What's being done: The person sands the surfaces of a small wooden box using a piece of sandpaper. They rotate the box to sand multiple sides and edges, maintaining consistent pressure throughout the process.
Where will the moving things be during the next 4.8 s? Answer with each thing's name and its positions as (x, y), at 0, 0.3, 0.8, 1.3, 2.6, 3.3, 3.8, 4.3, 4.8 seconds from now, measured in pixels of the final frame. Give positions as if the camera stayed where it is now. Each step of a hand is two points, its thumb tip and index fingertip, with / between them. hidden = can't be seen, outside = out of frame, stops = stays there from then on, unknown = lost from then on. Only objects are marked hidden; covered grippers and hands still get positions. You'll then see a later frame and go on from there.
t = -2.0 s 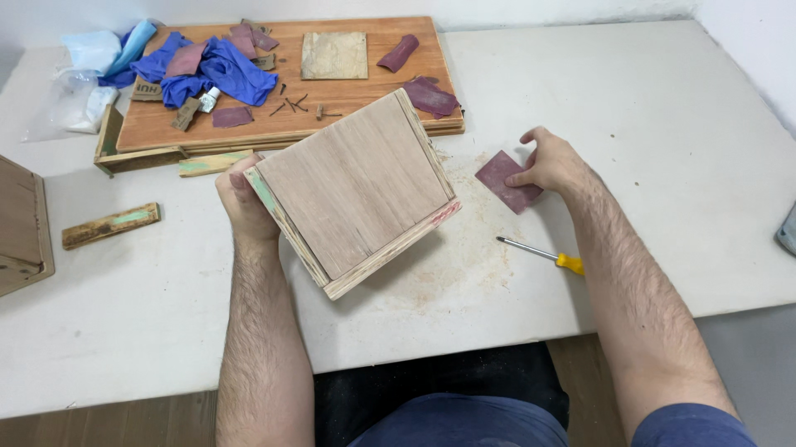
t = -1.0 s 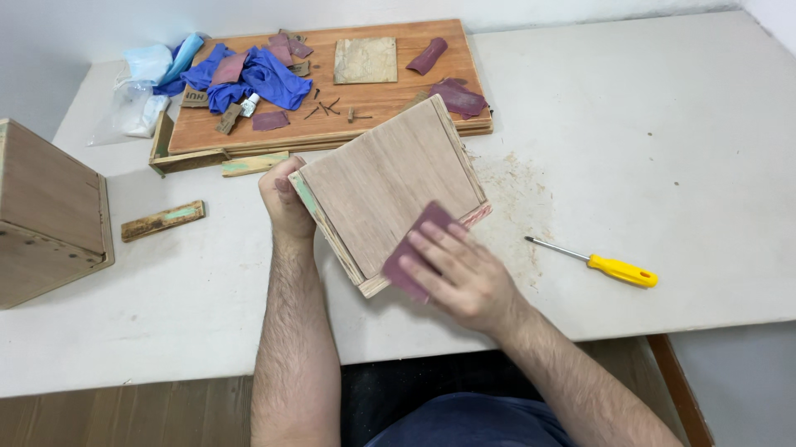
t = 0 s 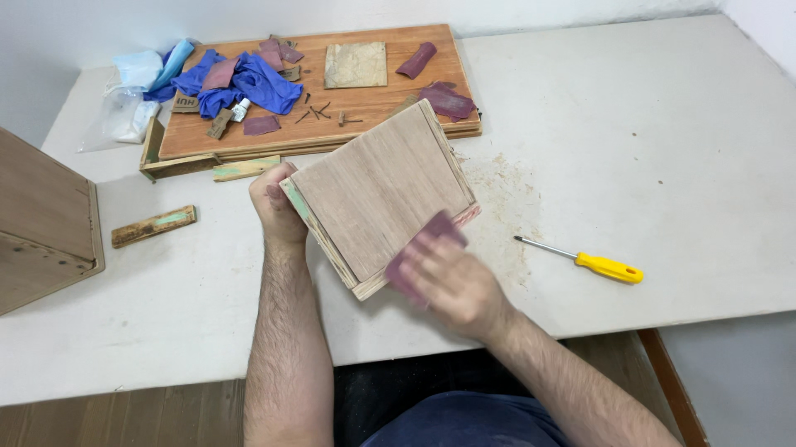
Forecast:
maroon sandpaper sheet: (427, 258) (430, 264) (420, 226) (386, 212) (374, 147) (371, 192) (372, 200) (394, 161) (347, 226)
right hand: (411, 299)/(395, 272) (418, 299)/(402, 278) (403, 261)/(393, 229) (362, 252)/(352, 216) (356, 185)/(344, 150) (362, 236)/(346, 209) (370, 235)/(350, 213) (387, 196)/(370, 172) (347, 260)/(328, 241)

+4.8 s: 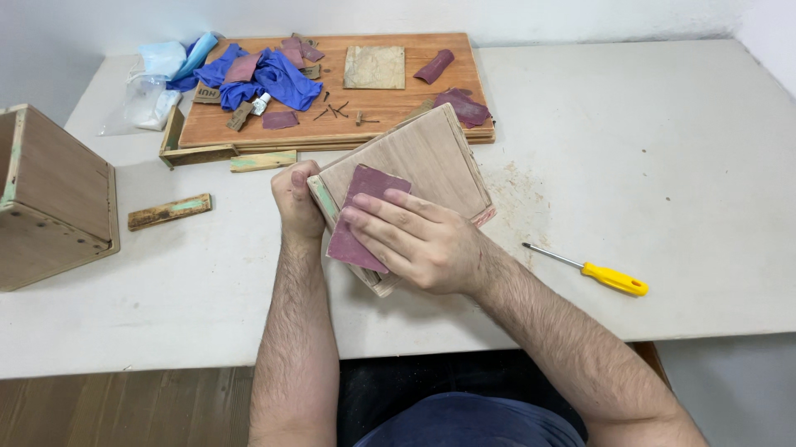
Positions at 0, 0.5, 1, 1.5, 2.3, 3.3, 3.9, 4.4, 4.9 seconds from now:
maroon sandpaper sheet: (369, 219) (451, 150) (421, 147) (386, 181) (431, 236) (474, 210) (476, 187) (427, 190) (361, 170)
right hand: (367, 252)/(349, 232) (439, 178)/(428, 147) (410, 177)/(398, 151) (380, 218)/(359, 198) (424, 268)/(409, 249) (455, 246)/(445, 223) (462, 210)/(460, 180) (408, 222)/(400, 191) (347, 211)/(339, 180)

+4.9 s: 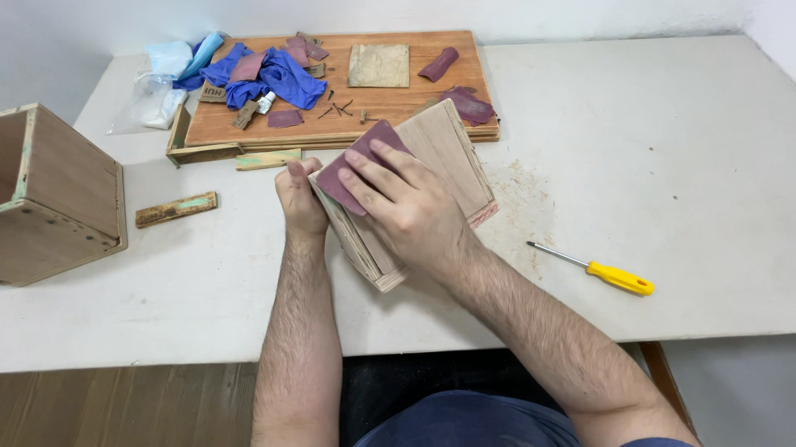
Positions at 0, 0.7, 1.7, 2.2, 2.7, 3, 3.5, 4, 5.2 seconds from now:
maroon sandpaper sheet: (364, 168) (367, 189) (426, 253) (461, 232) (446, 229) (457, 202) (442, 182) (415, 155) (341, 196)
right hand: (350, 208)/(342, 177) (365, 230)/(351, 203) (424, 296)/(408, 271) (451, 267)/(441, 243) (435, 270)/(422, 238) (447, 234)/(439, 208) (432, 219)/(424, 189) (406, 189)/(400, 166) (344, 233)/(319, 213)

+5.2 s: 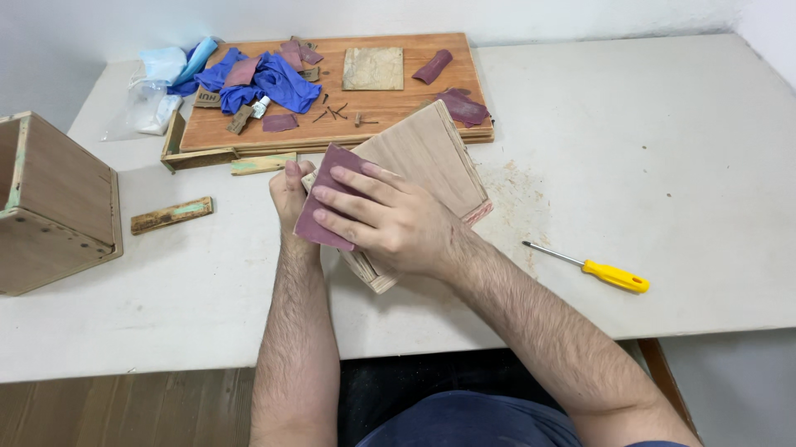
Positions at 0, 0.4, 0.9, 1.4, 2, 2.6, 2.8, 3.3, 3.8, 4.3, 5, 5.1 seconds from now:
maroon sandpaper sheet: (336, 199) (371, 151) (368, 172) (441, 217) (472, 202) (444, 240) (441, 248) (476, 214) (476, 213) (485, 223) (453, 198) (463, 198)
right hand: (338, 235)/(313, 216) (356, 189)/(349, 156) (364, 213)/(352, 180) (440, 255)/(425, 222) (454, 250)/(443, 221) (437, 278)/(426, 249) (435, 286)/(420, 257) (448, 252)/(458, 214) (450, 247)/(450, 214) (463, 257)/(458, 227) (428, 236)/(425, 200) (440, 233)/(436, 197)

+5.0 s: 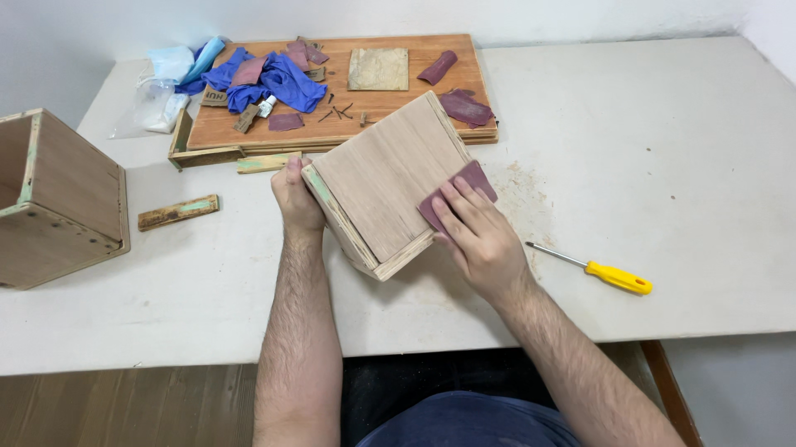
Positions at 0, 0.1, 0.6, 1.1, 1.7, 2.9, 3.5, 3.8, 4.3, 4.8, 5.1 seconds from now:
small plywood box: (392, 183) (396, 187) (396, 190) (400, 194) stops
maroon sandpaper sheet: (458, 199) (467, 199) (417, 208) (420, 167) (369, 151) (403, 203) (418, 143) (380, 164) (343, 189) (388, 210) (392, 265)
right hand: (432, 237)/(430, 201) (444, 233)/(440, 198) (400, 261)/(388, 223) (391, 215)/(387, 177) (366, 184)/(353, 156) (402, 231)/(387, 209) (408, 170)/(402, 141) (370, 191)/(361, 164) (345, 221)/(332, 198) (388, 243)/(376, 214) (398, 295)/(382, 275)

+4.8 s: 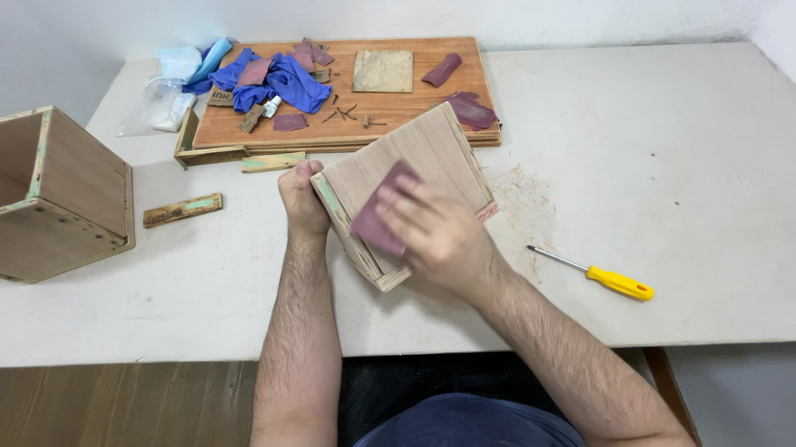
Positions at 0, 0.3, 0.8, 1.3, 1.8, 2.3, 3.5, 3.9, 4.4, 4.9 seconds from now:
maroon sandpaper sheet: (389, 209) (393, 264) (444, 244) (452, 240) (434, 223) (413, 186) (428, 128) (432, 123) (430, 135) (402, 225)
right hand: (389, 242)/(377, 213) (399, 294)/(383, 274) (437, 272)/(429, 247) (441, 271)/(435, 242) (423, 253)/(417, 224) (408, 215)/(401, 189) (437, 149)/(420, 121) (432, 146)/(420, 119) (433, 157)/(421, 135) (414, 248)/(395, 223)

